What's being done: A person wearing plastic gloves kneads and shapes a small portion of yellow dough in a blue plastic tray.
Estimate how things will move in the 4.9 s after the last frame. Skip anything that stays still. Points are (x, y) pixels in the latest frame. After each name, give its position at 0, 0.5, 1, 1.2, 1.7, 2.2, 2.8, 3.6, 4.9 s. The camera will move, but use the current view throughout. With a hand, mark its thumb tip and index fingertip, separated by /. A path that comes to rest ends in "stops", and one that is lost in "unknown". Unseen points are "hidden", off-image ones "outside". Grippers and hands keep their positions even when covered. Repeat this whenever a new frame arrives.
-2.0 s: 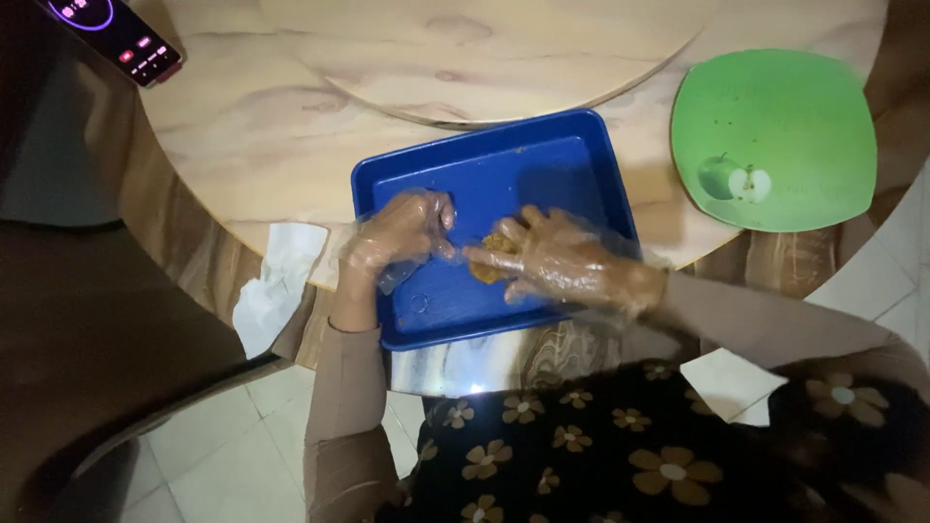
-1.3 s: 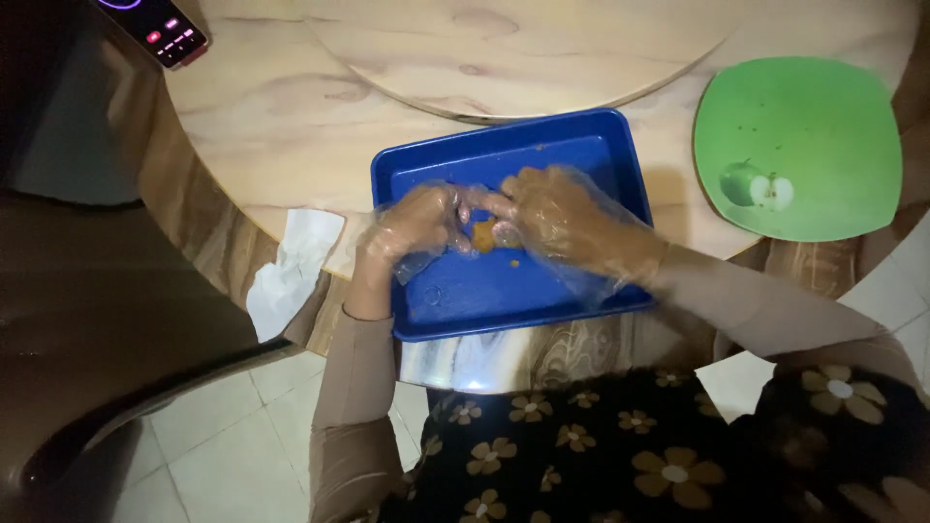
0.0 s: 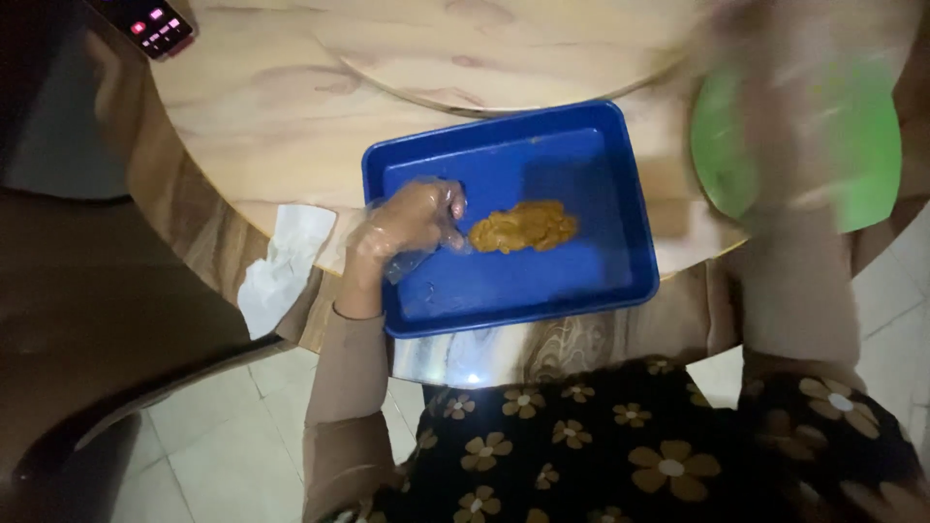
yellow dough: (523, 227) (510, 228) (499, 227) (493, 244) (502, 236) (497, 230) (490, 231) (506, 236) (521, 238)
left hand: (460, 250)/(459, 219) (478, 257)/(478, 231) (465, 253)/(465, 224) (466, 256)/(466, 223) (481, 273)/(503, 216) (487, 260)/(500, 232) (481, 260)/(494, 216) (491, 279)/(507, 223) (568, 289)/(515, 207)
right hand: (746, 49)/(715, 46) (504, 287)/(476, 236) (495, 258)/(476, 227) (488, 270)/(481, 240) (504, 250)/(520, 214) (508, 246)/(519, 231) (513, 266)/(509, 226) (531, 283)/(529, 230) (529, 271)/(478, 190)

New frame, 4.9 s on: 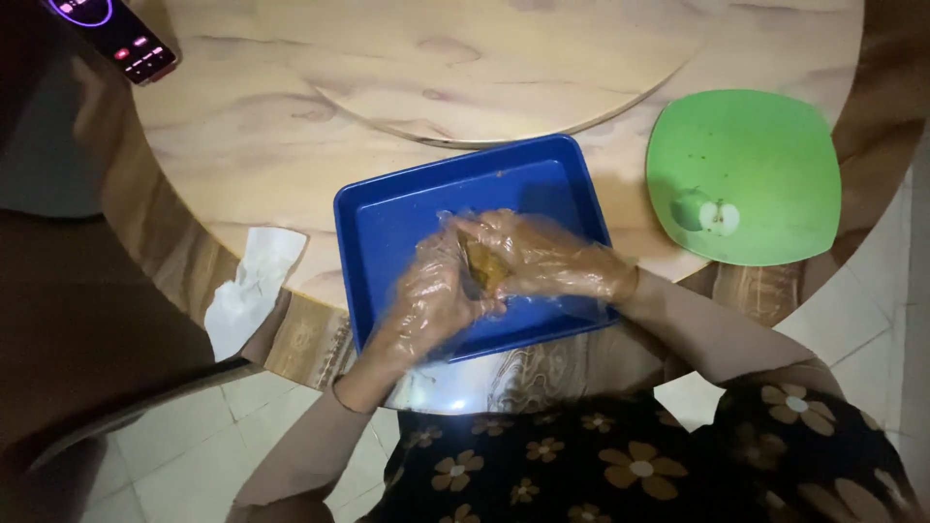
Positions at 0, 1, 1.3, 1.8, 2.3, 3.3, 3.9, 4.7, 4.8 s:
yellow dough: (487, 263) (480, 254) (456, 264) (452, 258) (453, 261) (453, 268) (466, 275) (483, 258) (480, 267)
left hand: (528, 313)/(479, 233) (469, 275)/(464, 241) (431, 302)/(445, 252) (423, 275)/(428, 263) (424, 280)/(430, 267) (420, 278)/(428, 263) (465, 320)/(472, 260) (458, 307)/(480, 241) (454, 311)/(479, 242)
right hand: (491, 295)/(442, 217) (486, 255)/(473, 231) (471, 312)/(428, 234) (455, 271)/(434, 239) (463, 305)/(430, 266) (461, 306)/(439, 251) (462, 302)/(461, 273) (534, 179)/(528, 169) (500, 248)/(497, 229)

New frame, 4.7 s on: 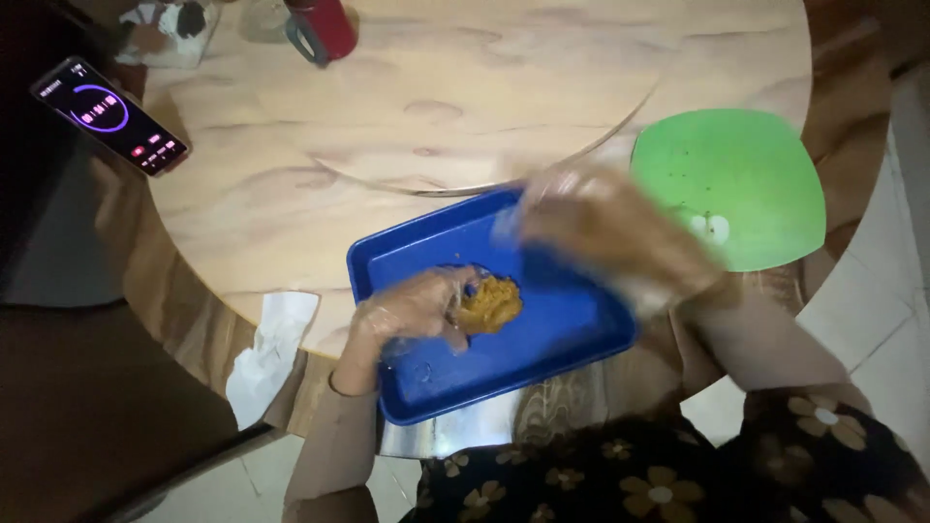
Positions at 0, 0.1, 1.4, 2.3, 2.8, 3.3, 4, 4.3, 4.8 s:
yellow dough: (487, 304) (485, 313) (481, 321) (461, 294) (475, 317) (462, 297) (476, 300) (482, 302) (494, 305)
left hand: (469, 354)/(482, 288) (466, 359)/(481, 289) (461, 352)/(475, 309) (430, 337)/(438, 316) (438, 339)/(442, 313) (437, 335)/(441, 317) (440, 336)/(440, 315) (439, 338)/(443, 317) (478, 333)/(471, 288)
right hand: (521, 226)/(515, 218) (500, 293)/(495, 275) (491, 318)/(503, 304) (459, 314)/(441, 299) (483, 355)/(471, 321) (446, 306)/(449, 296) (474, 349)/(471, 326) (458, 340)/(462, 317) (516, 329)/(513, 296)

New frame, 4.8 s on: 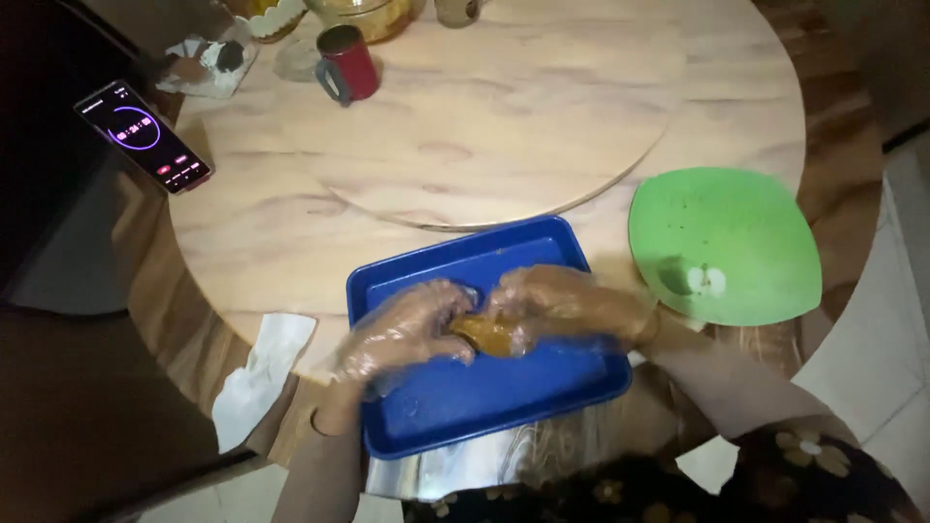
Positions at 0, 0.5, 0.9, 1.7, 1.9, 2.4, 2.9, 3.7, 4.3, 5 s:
yellow dough: (488, 334) (485, 331) (486, 335) (486, 339) (487, 337) (471, 341) (469, 343) stops
left hand: (470, 361)/(467, 316) (465, 342)/(461, 329) (426, 333)/(468, 327) (464, 358)/(465, 341) (465, 353)/(466, 336) (455, 360)/(457, 333) stops
right hand: (508, 360)/(508, 326) (492, 340)/(512, 327) (483, 345)/(493, 341) (516, 289)/(506, 294) (511, 307)/(514, 309) (481, 338)/(490, 330) (477, 345)/(483, 334) (481, 346)/(489, 341) (474, 347)/(478, 342) (473, 348)/(488, 340)

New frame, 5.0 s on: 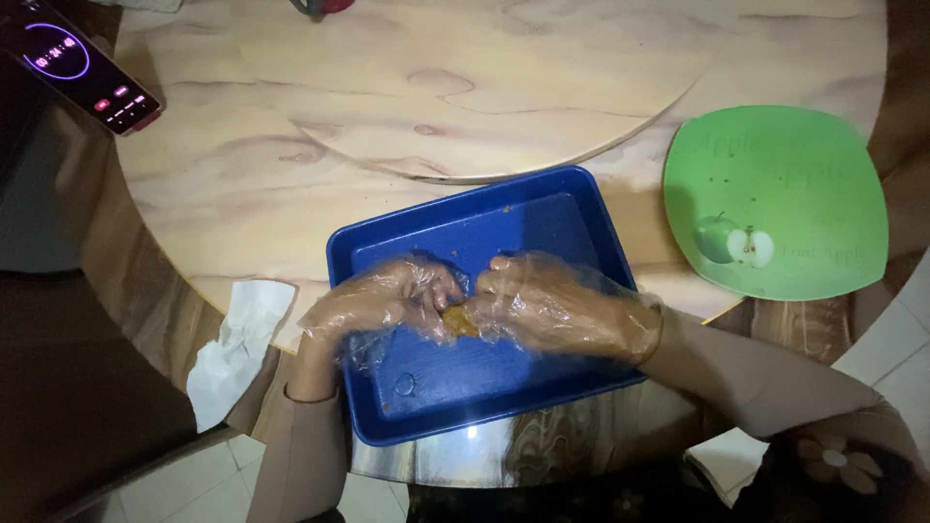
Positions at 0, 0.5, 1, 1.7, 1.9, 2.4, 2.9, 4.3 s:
yellow dough: (464, 318) (465, 319) (471, 319) (473, 342) (474, 350) (478, 352) (481, 354) (461, 327)
left hand: (452, 338)/(458, 305) (450, 340)/(460, 306) (451, 348)/(462, 309) (406, 318)/(417, 305) (406, 327)/(421, 311) (417, 341)/(418, 315) (421, 339)/(419, 314) (416, 330)/(419, 304)
right hand: (474, 330)/(491, 320) (489, 327)/(498, 326) (500, 332)/(500, 331) (442, 342)/(431, 311) (464, 322)/(453, 306) (497, 407)/(454, 358) (449, 369)/(479, 350) (441, 365)/(451, 324)

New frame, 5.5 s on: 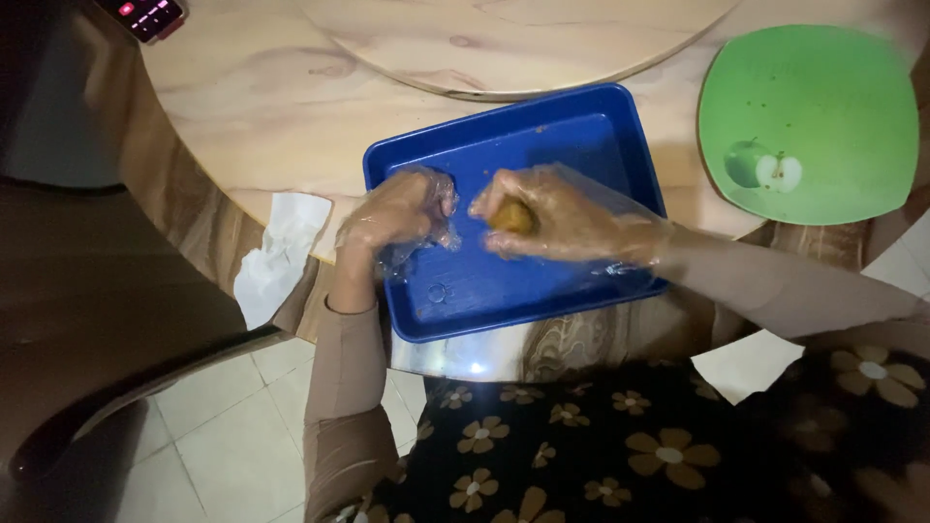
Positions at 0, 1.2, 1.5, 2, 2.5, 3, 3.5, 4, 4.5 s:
yellow dough: (511, 219) (509, 214) (496, 234) (483, 246) (485, 225) (507, 236) hidden hidden hidden
left hand: (444, 233)/(449, 218) (450, 237)/(453, 215) (451, 236)/(451, 215) (453, 234)/(452, 216) (450, 233)/(456, 214) (475, 257)/(468, 208) (568, 256)/(542, 221) (574, 234)/(551, 197) (556, 263)/(553, 202)
right hand: (488, 241)/(482, 222) (484, 238)/(491, 210) (491, 256)/(481, 219) (480, 291)/(461, 248) (464, 259)/(462, 206) (512, 190)/(511, 174) (532, 176)/(527, 171) (546, 171)/(527, 166) (539, 175)/(533, 176)

